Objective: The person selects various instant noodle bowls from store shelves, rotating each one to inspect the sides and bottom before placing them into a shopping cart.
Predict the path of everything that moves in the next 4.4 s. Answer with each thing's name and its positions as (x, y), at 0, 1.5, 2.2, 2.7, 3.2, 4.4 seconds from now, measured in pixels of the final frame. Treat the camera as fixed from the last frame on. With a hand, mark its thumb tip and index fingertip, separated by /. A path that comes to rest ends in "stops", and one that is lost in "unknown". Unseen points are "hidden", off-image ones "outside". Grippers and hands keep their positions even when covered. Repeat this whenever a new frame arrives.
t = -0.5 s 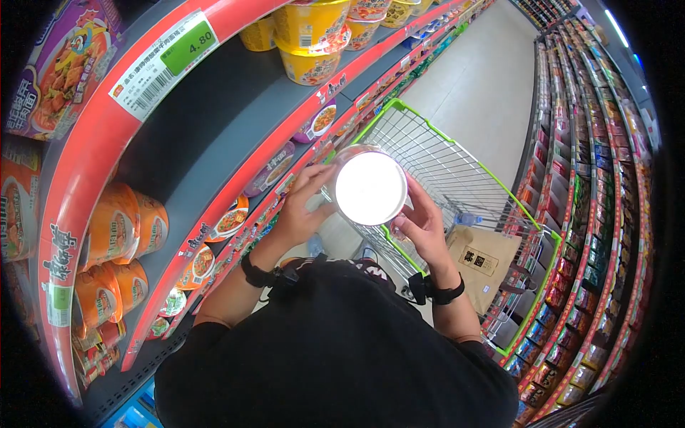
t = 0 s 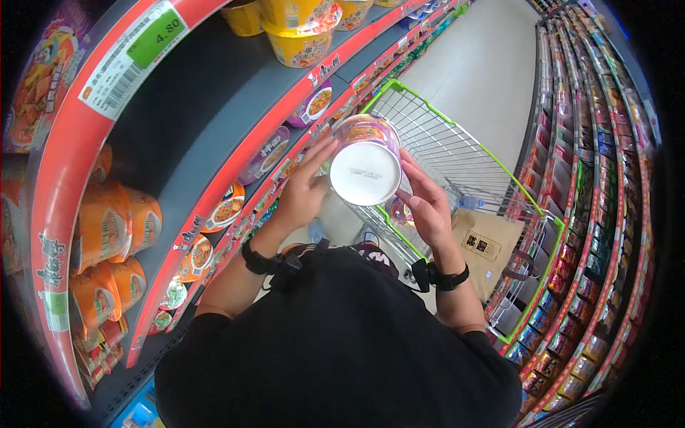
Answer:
purple instant noodle bowl: (365, 163) (389, 179) (427, 124) stops
wire shopping cart with green trim: (449, 198) (449, 198) (449, 198) (437, 173) (451, 162) (466, 134)
left hand: (331, 181)/(338, 145) (389, 177)/(386, 161) (387, 181)/(388, 168) outside/(654, 213) outside/(650, 240) (309, 31)/(277, 12)
right hand: (410, 200)/(405, 162) (406, 189)/(403, 181) (398, 214)/(395, 197) (378, 205)/(385, 201) (395, 174)/(403, 172) (418, 123)/(420, 110)

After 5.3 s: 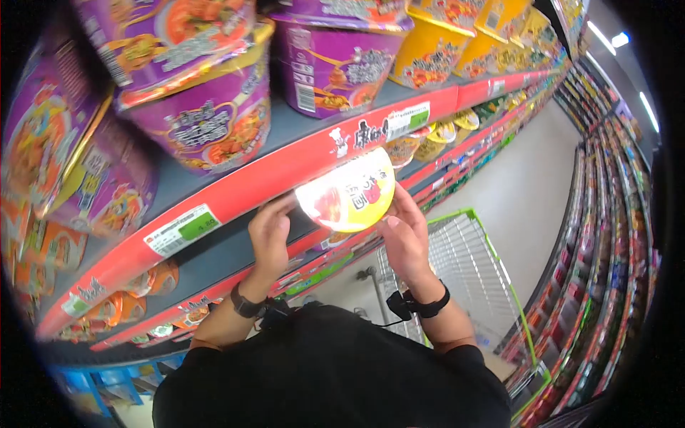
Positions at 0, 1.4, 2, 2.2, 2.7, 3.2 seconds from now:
yellow instant noodle bowl: (347, 193) (482, 311) (488, 318) (487, 316) (478, 303) (478, 304)
left hand: (286, 216)/(293, 195) (483, 304)/(482, 305) (489, 321)/(489, 293) (486, 317)/(484, 290) (483, 287)/(477, 275) (480, 288)/(476, 278)
right hand: (392, 218)/(388, 177) (497, 333)/(493, 327) (505, 342)/(507, 322) (511, 338)/(511, 320) (500, 334)/(499, 318) (499, 333)/(499, 318)

